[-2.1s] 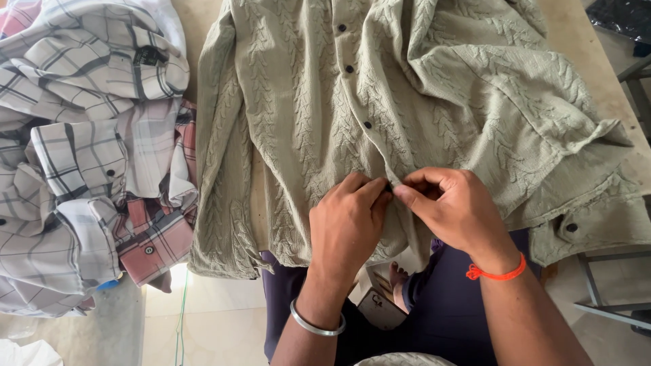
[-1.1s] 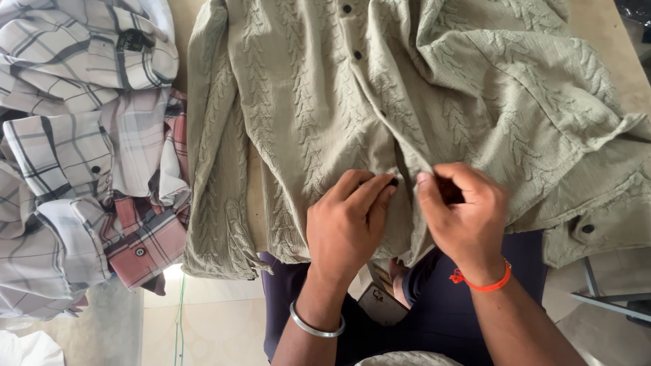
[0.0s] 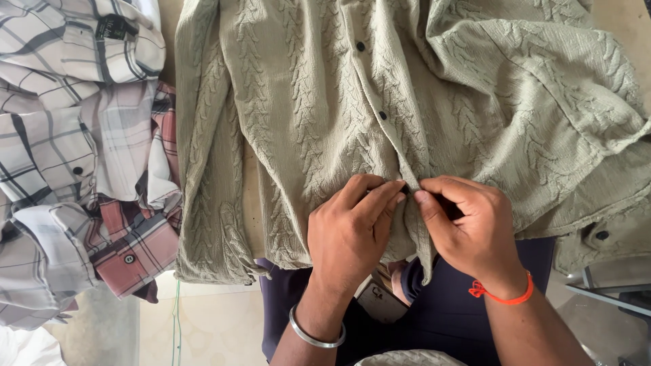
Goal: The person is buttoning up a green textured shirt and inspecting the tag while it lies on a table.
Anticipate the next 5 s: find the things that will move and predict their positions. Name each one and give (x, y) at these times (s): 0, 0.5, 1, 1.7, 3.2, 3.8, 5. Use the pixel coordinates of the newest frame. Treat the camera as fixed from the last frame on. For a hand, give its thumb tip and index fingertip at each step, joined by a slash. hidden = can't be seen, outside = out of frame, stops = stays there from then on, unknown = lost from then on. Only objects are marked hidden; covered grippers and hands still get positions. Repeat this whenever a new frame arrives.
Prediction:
green textured shirt: (405, 111) (405, 108) (407, 111) (404, 117) (400, 126) (398, 125) (391, 127)
left hand: (400, 196)/(399, 184) (399, 195)/(401, 183) (396, 192)/(399, 185) (391, 196)/(403, 179) (387, 198)/(398, 180) (389, 196)/(397, 182) (392, 235)/(382, 217)
right hand: (421, 192)/(421, 185) (417, 204)/(421, 189) (404, 194)/(416, 187) (409, 192)/(419, 184) (407, 194)/(415, 183) (406, 198)/(417, 193) (408, 202)/(410, 191)

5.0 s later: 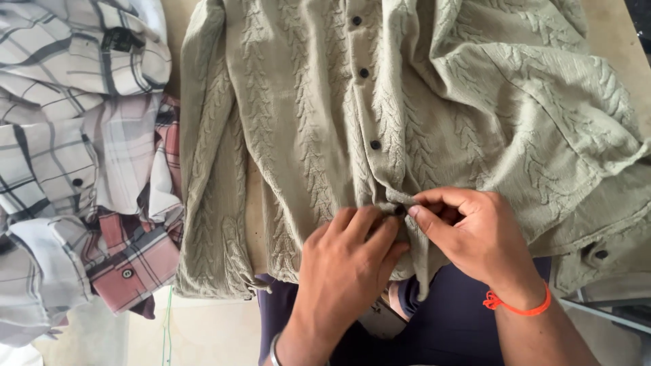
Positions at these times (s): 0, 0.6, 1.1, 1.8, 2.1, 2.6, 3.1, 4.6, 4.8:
left hand: (402, 245)/(392, 227) (397, 244)/(394, 218) (400, 216)/(391, 217) (398, 208)/(388, 211) (404, 205)/(397, 208) (394, 205)/(391, 210) (393, 212)/(390, 220) (393, 202)/(387, 209) (390, 203)/(385, 209)
right hand: (417, 211)/(418, 200) (430, 224)/(433, 216) (410, 218)/(413, 203) (425, 200)/(435, 189) (419, 210)/(424, 199) (420, 216)/(424, 209) (423, 220)/(424, 215) (414, 228)/(415, 212) (413, 221)/(411, 210)

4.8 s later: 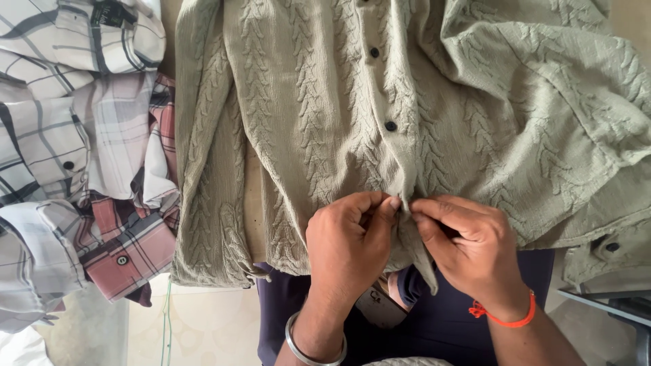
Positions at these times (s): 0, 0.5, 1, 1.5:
right hand: (419, 216)/(417, 204) (411, 217)/(413, 203) (408, 216)/(415, 207) (406, 212)/(416, 206)

